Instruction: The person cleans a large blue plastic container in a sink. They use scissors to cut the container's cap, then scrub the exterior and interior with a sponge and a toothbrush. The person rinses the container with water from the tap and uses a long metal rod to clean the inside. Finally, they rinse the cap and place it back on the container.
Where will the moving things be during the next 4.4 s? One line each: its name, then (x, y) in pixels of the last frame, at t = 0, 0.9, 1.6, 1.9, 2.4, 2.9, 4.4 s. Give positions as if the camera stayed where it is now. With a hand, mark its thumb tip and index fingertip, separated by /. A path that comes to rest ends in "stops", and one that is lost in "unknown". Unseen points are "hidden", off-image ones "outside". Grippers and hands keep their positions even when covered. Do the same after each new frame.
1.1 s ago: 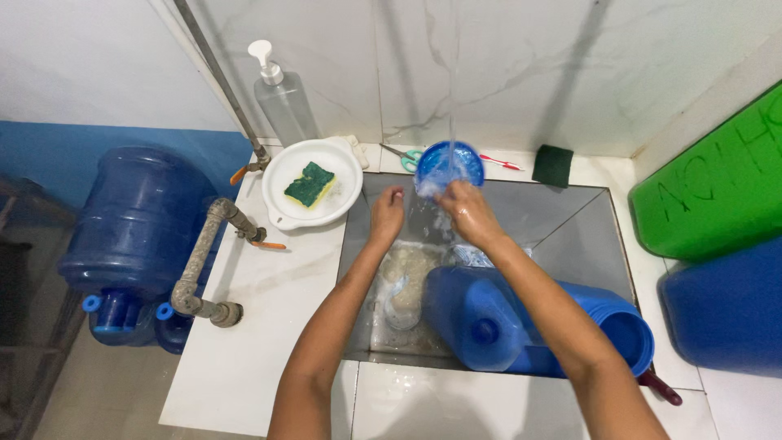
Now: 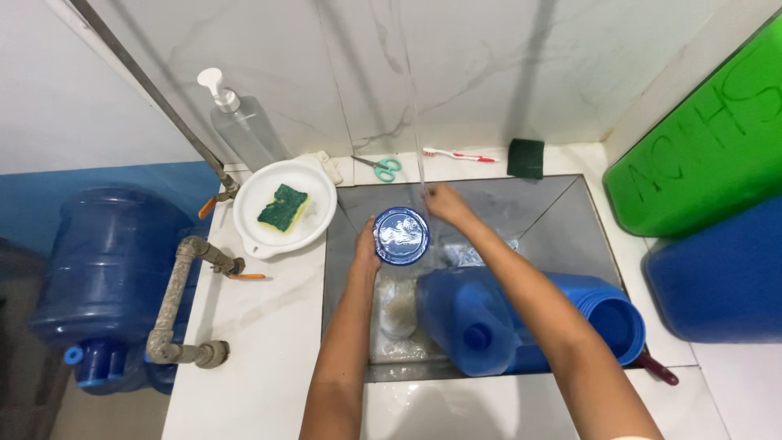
round blue cap: (401, 236) (415, 183) (412, 180) (454, 184) (592, 236) (589, 282) (559, 276)
large blue plastic container with handle: (525, 321) (525, 321) (525, 321) (525, 321) (535, 313) (516, 289) (498, 287)
left hand: (372, 213)/(386, 214) (376, 211)/(380, 189) (249, 194)/(212, 196) (260, 190)/(231, 191) (560, 329)/(548, 313) (523, 297)/(517, 283) (493, 289)/(493, 282)
right hand: (426, 198)/(424, 201) (424, 228)/(405, 215) (428, 220)/(402, 210) (453, 210)/(445, 187) (629, 231)/(625, 221) (595, 278)/(603, 252) (532, 302)/(535, 253)

